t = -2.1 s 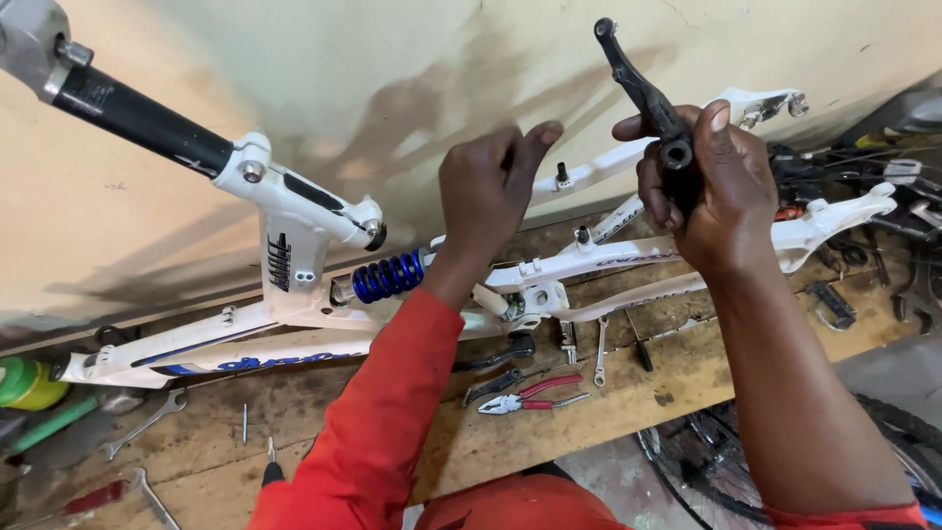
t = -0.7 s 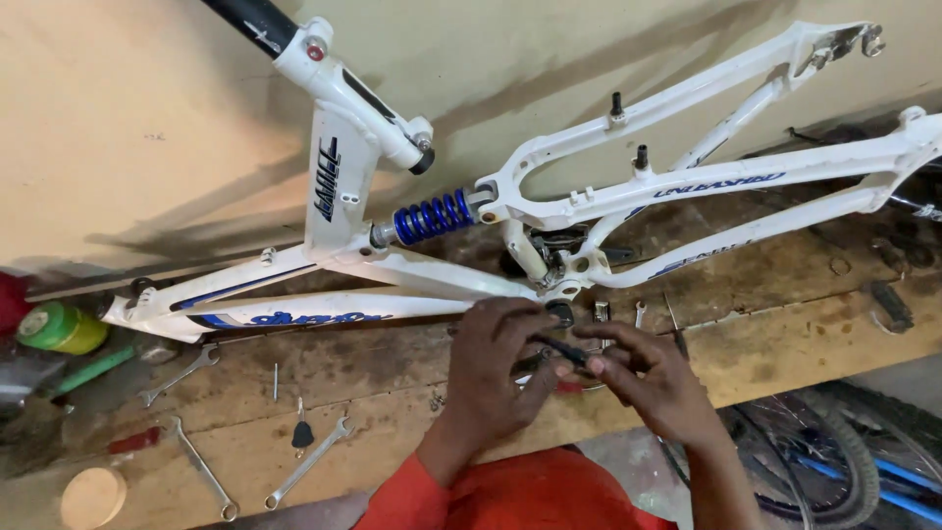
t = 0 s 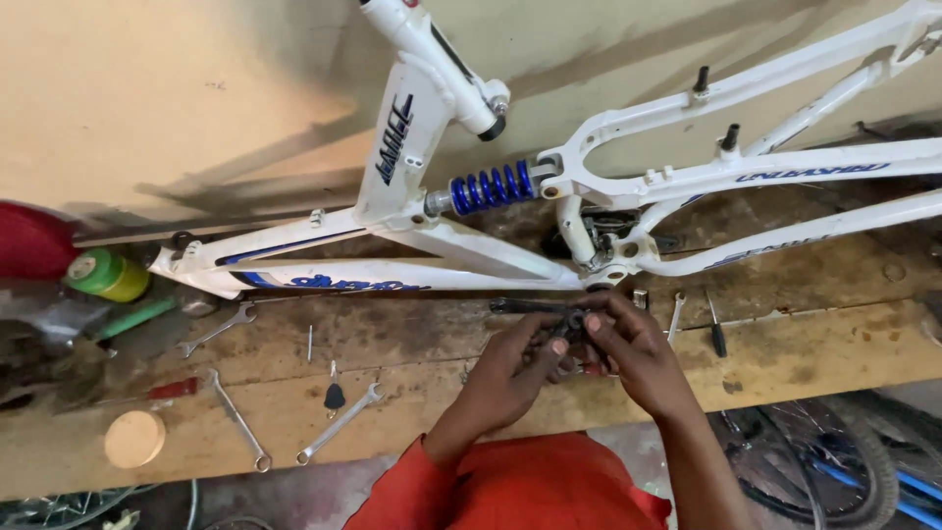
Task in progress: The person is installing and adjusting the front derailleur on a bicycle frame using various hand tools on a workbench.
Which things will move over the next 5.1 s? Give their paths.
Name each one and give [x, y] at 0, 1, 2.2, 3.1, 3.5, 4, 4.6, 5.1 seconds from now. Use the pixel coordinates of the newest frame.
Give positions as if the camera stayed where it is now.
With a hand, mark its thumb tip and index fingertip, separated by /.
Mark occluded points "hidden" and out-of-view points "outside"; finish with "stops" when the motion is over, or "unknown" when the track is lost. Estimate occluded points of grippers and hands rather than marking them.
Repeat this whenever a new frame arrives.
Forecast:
black brake arm: [548, 314] [547, 334] [452, 341] [420, 330] [411, 331] stops
black brake arm: hidden [559, 343] [453, 352] [429, 345] [412, 348] stops
black-headed key: [334, 392] [334, 392] [334, 392] [334, 392] [334, 392] [340, 372] hidden hidden
left hand: [562, 345]/[570, 321] [542, 334]/[537, 318] [439, 342]/[445, 328] [402, 345]/[408, 325] [389, 373]/[382, 342] [339, 388]/[328, 377] [247, 355]/[234, 343] [98, 354]/[58, 354]
right hand: [593, 317]/[572, 302] [577, 345]/[574, 325] [470, 353]/[468, 338] [440, 352]/[448, 338] [447, 355]/[452, 346] [407, 358]/[407, 349] [376, 359]/[376, 347] [378, 356]/[380, 349]

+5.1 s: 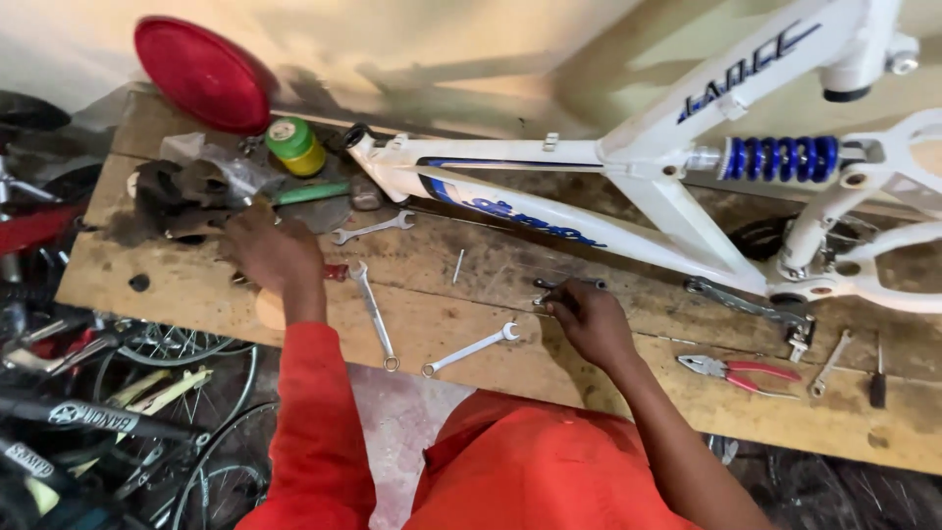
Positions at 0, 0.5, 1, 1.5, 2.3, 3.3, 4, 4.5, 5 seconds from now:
black-handled screwdriver: [877, 380] [877, 380] [877, 380] [877, 380] [877, 380] [877, 380] [877, 380] [885, 378] [817, 385]
left hand: [285, 222]/[258, 210] [549, 295]/[548, 288] [665, 302]/[656, 288] [732, 290]/[724, 276] [719, 298]/[701, 279] [711, 321]/[699, 328] [826, 399]/[825, 377] [846, 394]/[844, 380] [778, 350]/[781, 345]
right hand: [552, 301]/[551, 296] [620, 322]/[616, 317] [722, 347]/[715, 341] [831, 348]/[827, 345] [815, 334]/[823, 318] [814, 353]/[813, 345] [826, 391]/[824, 383] [886, 388]/[911, 388] [830, 399]/[831, 389]

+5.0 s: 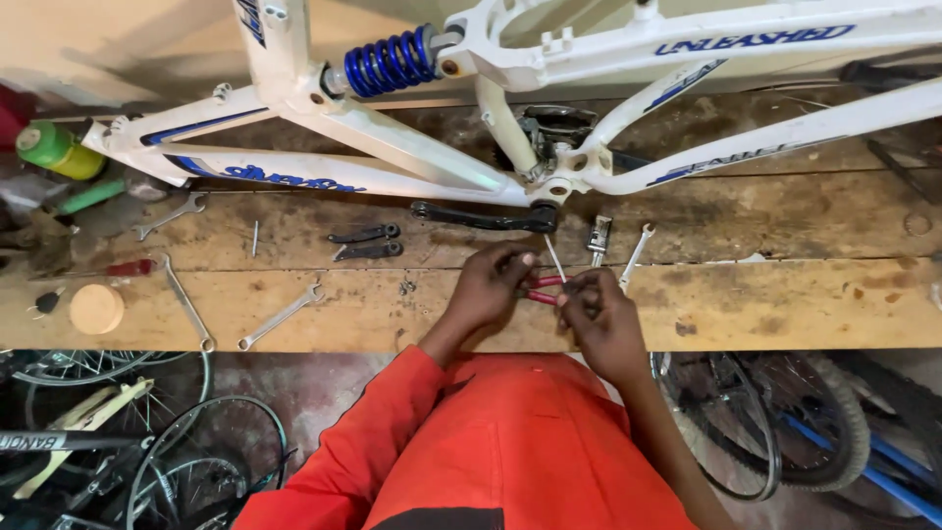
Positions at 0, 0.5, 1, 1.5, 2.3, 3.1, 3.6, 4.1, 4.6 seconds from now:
black-handled screwdriver: [567, 286] [547, 290] [553, 291] [558, 281] [554, 272] [549, 277] [568, 287] [583, 295] [590, 296]
small round black crank cap: hidden hidden hidden hidden hidden hidden [536, 238] [565, 250] [565, 246]
left hand: [529, 258]/[538, 251] [546, 252]/[551, 252] [549, 249]/[553, 249] [548, 246]/[554, 246] [538, 239]/[542, 230] [532, 244]/[534, 210] [543, 254]/[551, 226] [572, 270]/[579, 229] [571, 268]/[579, 219]
right hand: [562, 297]/[568, 287] [546, 294]/[549, 286] [557, 283]/[549, 283] [544, 291]/[548, 268] [550, 276]/[536, 285] [534, 277]/[520, 272] [553, 288]/[540, 280] [567, 296]/[555, 292] [564, 292]/[562, 287]

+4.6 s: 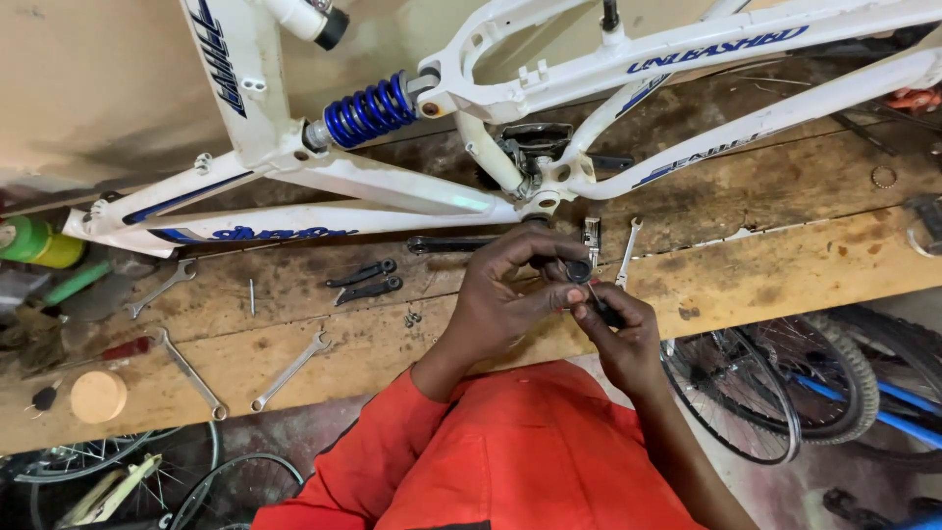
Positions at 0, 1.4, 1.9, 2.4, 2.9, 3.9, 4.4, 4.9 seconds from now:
white bicycle frame with blue spring: [412, 113] [419, 115] [423, 155] [424, 245] [442, 311] [442, 316] [434, 322] [429, 320]
black-handled screwdriver: [601, 305] [670, 260] [685, 209] [663, 278] hidden hidden hidden hidden
left hand: [588, 290]/[587, 243] [501, 266]/[499, 239] [492, 272]/[500, 252] [506, 285]/[503, 276] [502, 271]/[498, 268] [443, 304]/[436, 316] [404, 375]/[404, 386] [424, 364]/[439, 326]
right hand: [574, 305]/[572, 301] [630, 242]/[635, 241] [662, 198]/[655, 222] [639, 269]/[636, 269] [639, 327]/[633, 331] [602, 396]/[609, 389] unknown

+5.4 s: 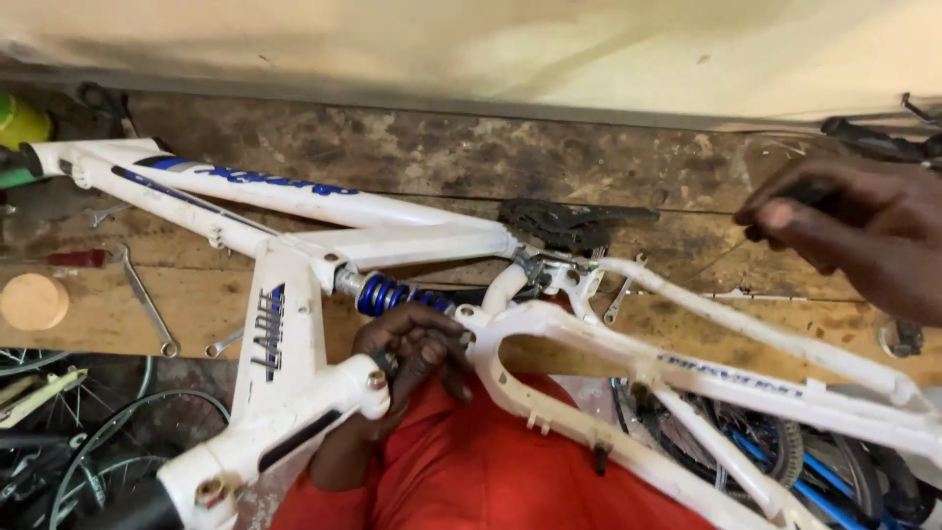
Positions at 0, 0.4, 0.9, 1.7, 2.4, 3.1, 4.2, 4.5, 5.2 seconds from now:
white bicycle frame with blue spring: [449, 305] [453, 318] [461, 336] [465, 343] [466, 340] [458, 334] [462, 347] [462, 352] [459, 356]
black-handled screwdriver: [765, 224] [637, 168] [589, 160] [591, 164] [587, 161] [591, 161] [592, 168] [596, 169] [596, 176]
left hand: [440, 346]/[457, 334] [427, 366]/[443, 356] [460, 323]/[460, 311] [477, 297]/[470, 281] [482, 290]/[477, 274] [485, 269]/[496, 252] [554, 210]/[580, 183] [562, 216]/[583, 193] [554, 217]/[583, 197]
right hand: [764, 216]/[746, 217] [639, 150]/[640, 155] [585, 149]/[592, 157] [589, 151]/[596, 160] [595, 149]/[588, 154] [590, 140]/[602, 153] [600, 154]/[598, 155] [607, 163]/[581, 166] [597, 164]/[594, 174]

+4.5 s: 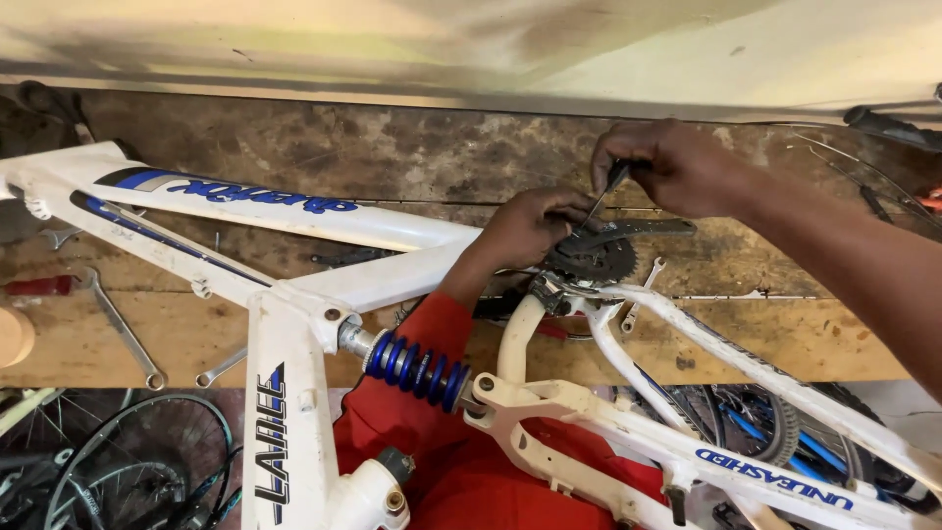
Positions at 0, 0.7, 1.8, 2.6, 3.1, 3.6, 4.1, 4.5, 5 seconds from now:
black-handled screwdriver: [611, 183] [610, 188] [601, 190] [603, 186] [601, 182] [605, 175] [647, 166] [644, 170] [750, 341]
left hand: [571, 230]/[594, 204] [562, 230]/[594, 208] [578, 223]/[585, 205] [577, 226]/[589, 208] [576, 229]/[588, 206] [573, 225]/[588, 195] [576, 224]/[591, 213] [569, 223]/[586, 206] [562, 196]/[572, 198]
right hand: [623, 175]/[595, 180] [612, 176]/[608, 185] [625, 180]/[599, 190] [618, 183]/[601, 182] [590, 173]/[599, 174] [613, 188]/[596, 174] [638, 178]/[619, 180] [660, 169]/[631, 172] [743, 359]/[723, 373]

